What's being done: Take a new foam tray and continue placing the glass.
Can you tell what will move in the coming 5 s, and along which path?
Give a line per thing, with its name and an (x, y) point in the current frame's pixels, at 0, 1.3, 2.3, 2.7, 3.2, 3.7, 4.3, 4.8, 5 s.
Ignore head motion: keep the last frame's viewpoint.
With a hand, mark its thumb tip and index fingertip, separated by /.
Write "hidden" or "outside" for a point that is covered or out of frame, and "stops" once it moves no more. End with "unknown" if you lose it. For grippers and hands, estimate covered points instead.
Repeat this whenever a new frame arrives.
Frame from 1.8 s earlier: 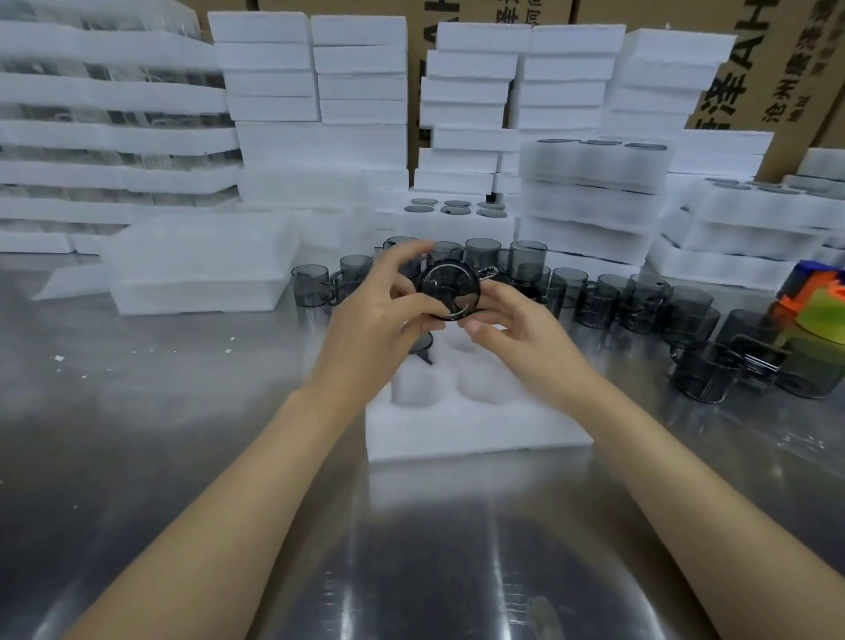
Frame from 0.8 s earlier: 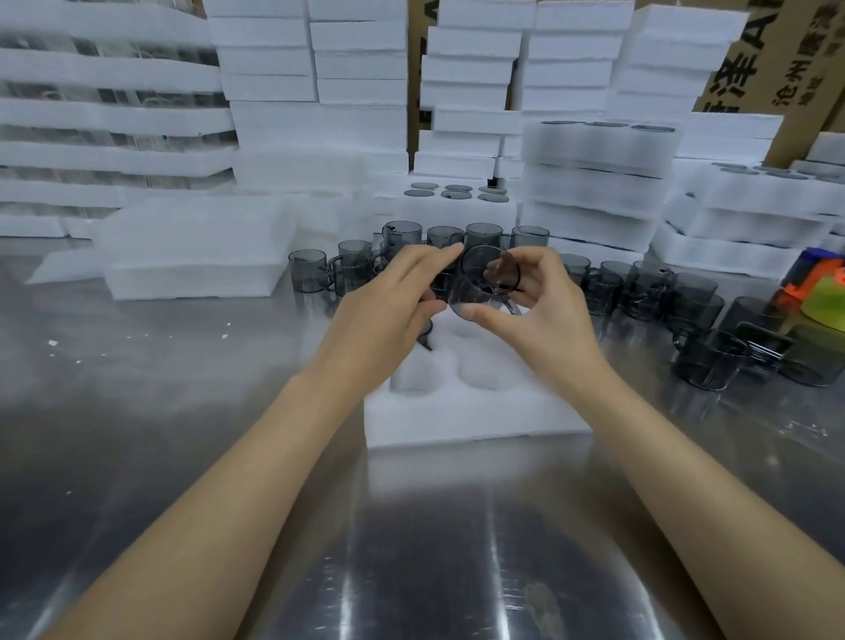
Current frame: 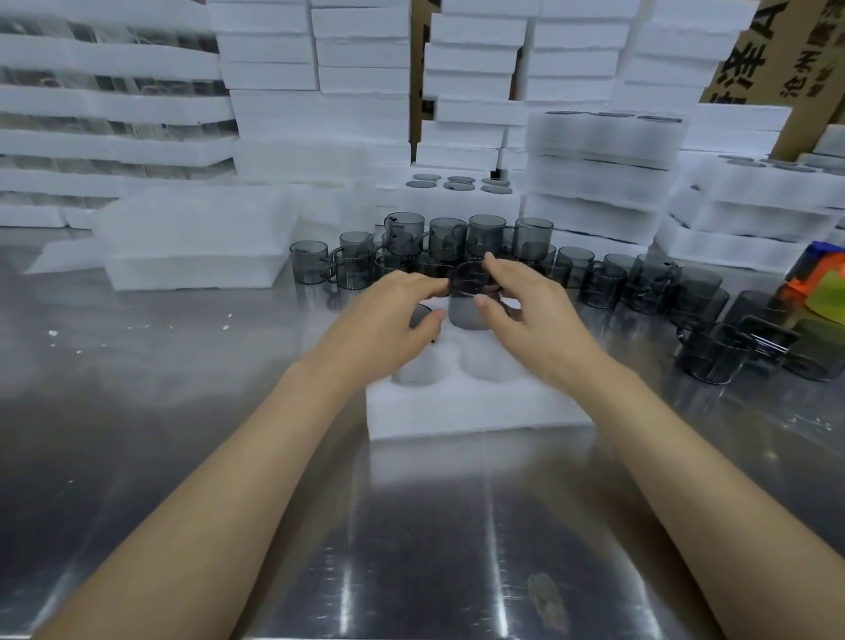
smoky glass mug: (471, 294) (470, 315) stops
smoky glass mug: hidden hidden (363, 287) (456, 281) (475, 278) (468, 294) (502, 282) (541, 276) (531, 289)
left hand: (438, 309)/(459, 279) (366, 261)/(390, 261) (360, 305)/(371, 299) (423, 294)/(443, 294) (414, 284)/(450, 260) (425, 272)/(446, 224) (425, 273)/(452, 234) (428, 278)/(453, 269) (429, 280)/(452, 273)
right hand: (473, 298)/(480, 253) (483, 291)/(460, 287) (476, 309)/(481, 322) (481, 314)/(480, 241) (494, 308)/(484, 230) (465, 315)/(487, 264) (481, 285)/(525, 255) (519, 273)/(545, 240) (513, 289)/(538, 245)

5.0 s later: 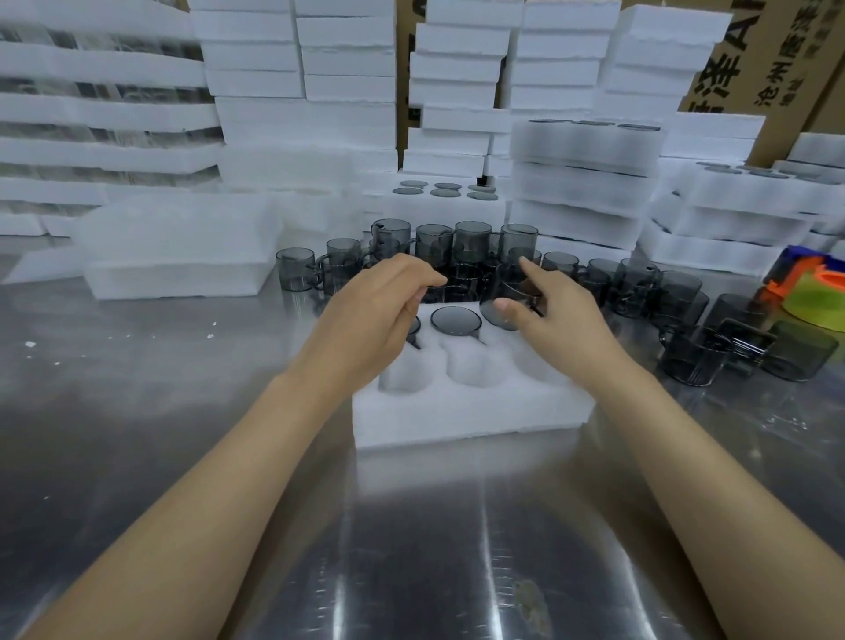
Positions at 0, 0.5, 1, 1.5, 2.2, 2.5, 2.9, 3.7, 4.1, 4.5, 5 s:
smoky glass mug: (516, 294) (513, 301) (507, 319) (504, 319) stops
smoky glass mug: hidden hidden hidden hidden (330, 298) (332, 299) (321, 293) (474, 277) (472, 267) (451, 288) (409, 334)
left hand: (413, 287)/(436, 280) (413, 290)/(436, 283) (414, 288)/(437, 283) (404, 279)/(427, 277) (334, 305)/(327, 279) (341, 303)/(333, 283) (320, 292)/(334, 280) (434, 327)/(440, 299) (431, 309)/(441, 291) (404, 274)/(422, 250) (374, 274)/(408, 291)
right hand: (498, 295)/(522, 251) (501, 301)/(522, 259) (479, 317)/(490, 261) (468, 327)/(482, 291) (468, 326)/(481, 290) (469, 327)/(481, 290) (466, 326)/(484, 290) (477, 311)/(478, 236) (465, 304)/(484, 231) (441, 326)/(459, 233) (416, 352)/(425, 331)

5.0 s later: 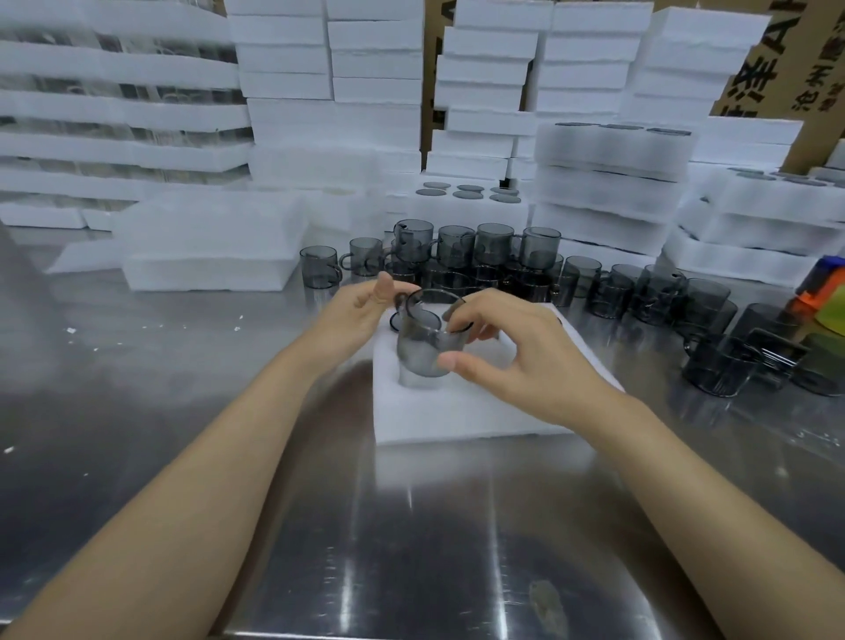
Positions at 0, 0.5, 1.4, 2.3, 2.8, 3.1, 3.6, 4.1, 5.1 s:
white foam tray: (488, 376) (488, 376) (488, 376) (442, 383) (442, 383) (443, 379) (469, 352) stops
smoky glass mug: (430, 333) (424, 351) (411, 372) (414, 347) stops
smoky glass mug: hidden hidden hidden (519, 285) (523, 290) (529, 273) (535, 243) (487, 292) (480, 288)
left hand: (399, 273)/(431, 290) (422, 301)/(437, 299) (409, 312)/(434, 305) (364, 330)/(386, 325) (369, 331)/(400, 313) (369, 321)/(400, 285) (392, 298)/(390, 272) (391, 294)/(393, 278) (393, 294)/(396, 281)
right hand: (439, 350)/(448, 330) (433, 367)/(414, 296) (404, 431)/(386, 337) (498, 340)/(493, 291) (513, 333)/(501, 312) (544, 295)/(548, 291) (536, 266)/(554, 271) (460, 320)/(488, 255) (474, 306)/(495, 247)

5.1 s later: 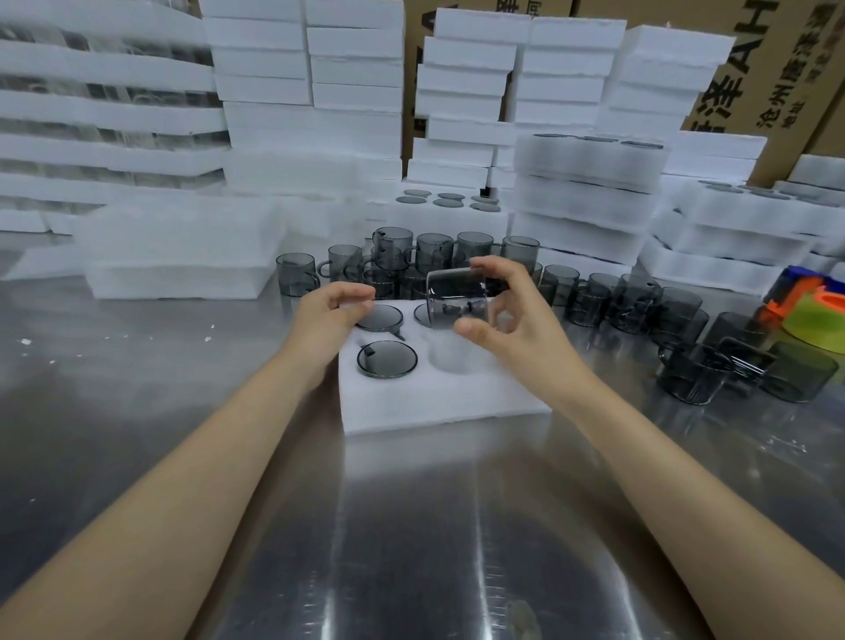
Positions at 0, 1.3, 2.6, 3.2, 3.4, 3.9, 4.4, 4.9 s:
smoky glass mug: (457, 298) (454, 345) (452, 354) stops
smoky glass mug: (297, 273) (297, 273) (306, 274) (470, 299) (467, 302) (491, 288) (517, 322) (517, 333)
left hand: (371, 303)/(374, 290) (357, 287)/(365, 282) (306, 276)/(308, 284) (450, 317)/(467, 288) (439, 312)/(442, 262) (410, 277)/(425, 253) (414, 278)/(428, 272) (415, 277)/(429, 278)
right hand: (451, 317)/(472, 257) (431, 351)/(438, 295) (439, 334)/(427, 335) (452, 337)/(475, 254) (456, 340)/(470, 263) (491, 279)/(485, 280) (490, 323)/(498, 280) (481, 341)/(485, 305)

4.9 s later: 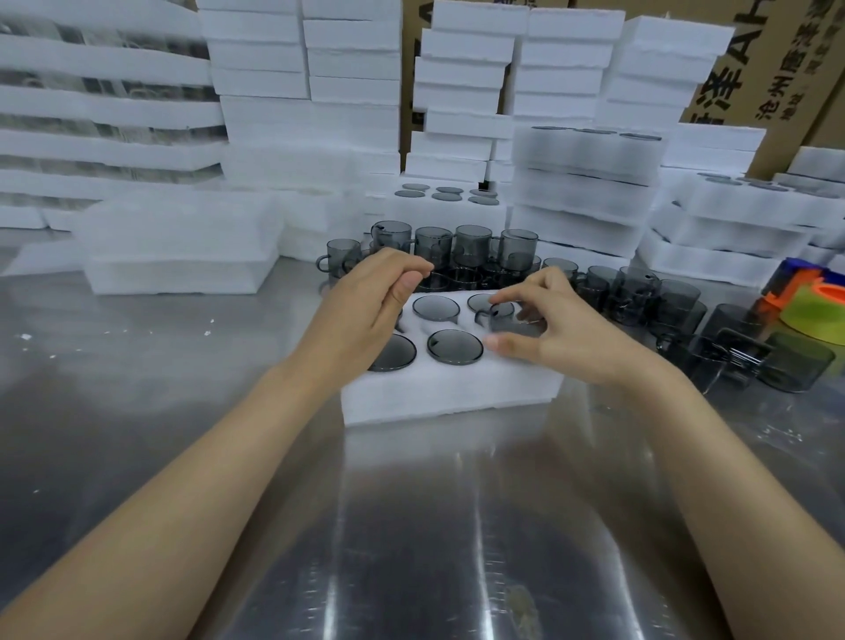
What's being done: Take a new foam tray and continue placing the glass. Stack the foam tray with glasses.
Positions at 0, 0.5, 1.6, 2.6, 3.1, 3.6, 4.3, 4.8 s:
white foam tray: (448, 358) (448, 358) (441, 354) (441, 176) stops
white foam tray: (178, 227) (178, 227) (178, 227) (178, 227) (172, 214) (325, 231) (406, 378) (438, 389)
smoky glass mug: (515, 325) (506, 344) hidden hidden (489, 166) stops
left hand: (414, 269)/(428, 270) (393, 263)/(414, 271) (319, 291)/(332, 284) (340, 296)/(351, 286) unknown
right hand: (480, 332)/(484, 297) (471, 345)/(472, 300) (467, 381)/(459, 350) (470, 180)/(462, 166) (233, 253)/(195, 214) (396, 293)/(398, 250) (536, 302)/(525, 283) (524, 305)/(525, 292)

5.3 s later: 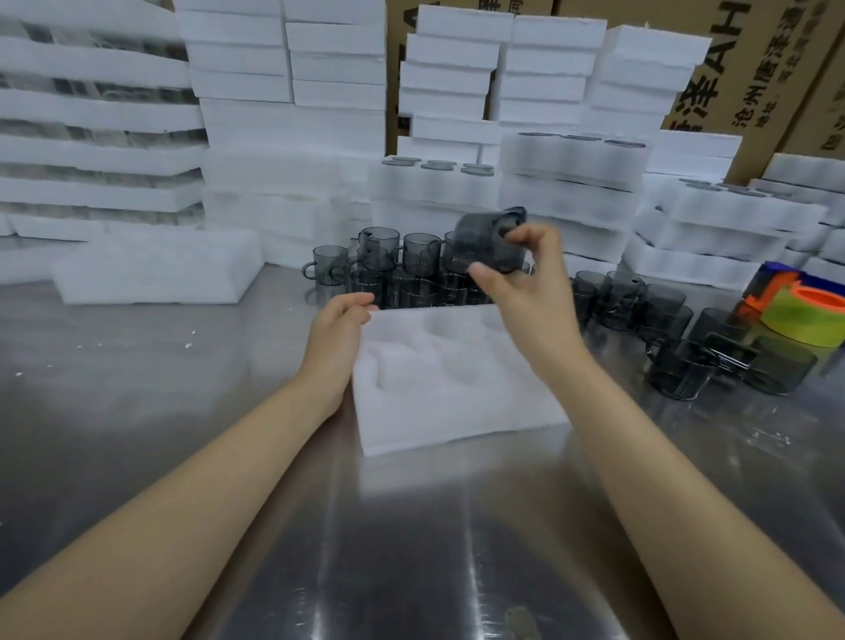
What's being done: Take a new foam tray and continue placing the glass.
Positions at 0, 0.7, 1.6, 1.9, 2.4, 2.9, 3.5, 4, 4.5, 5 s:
smoky glass mug: (486, 243) (410, 283) (389, 314) (392, 316) (389, 326) stops
smoky glass mug: (679, 369) (679, 369) (679, 369) (679, 369) (679, 369) (679, 369) (679, 369) (592, 297) (476, 294) (476, 276)
left hand: (365, 315)/(377, 296) (383, 307)/(397, 251) (364, 294)/(387, 284) (373, 301)/(391, 286) (369, 309)/(393, 307) (372, 320)/(392, 315) stops
right hand: (472, 268)/(506, 240) (444, 312)/(426, 255) (414, 335)/(406, 313) (410, 340)/(403, 327) (408, 342)/(401, 356) (539, 312)/(543, 278) (570, 326)/(544, 295) (541, 317)/(575, 273) (435, 339)/(464, 269) (452, 306)/(482, 251)

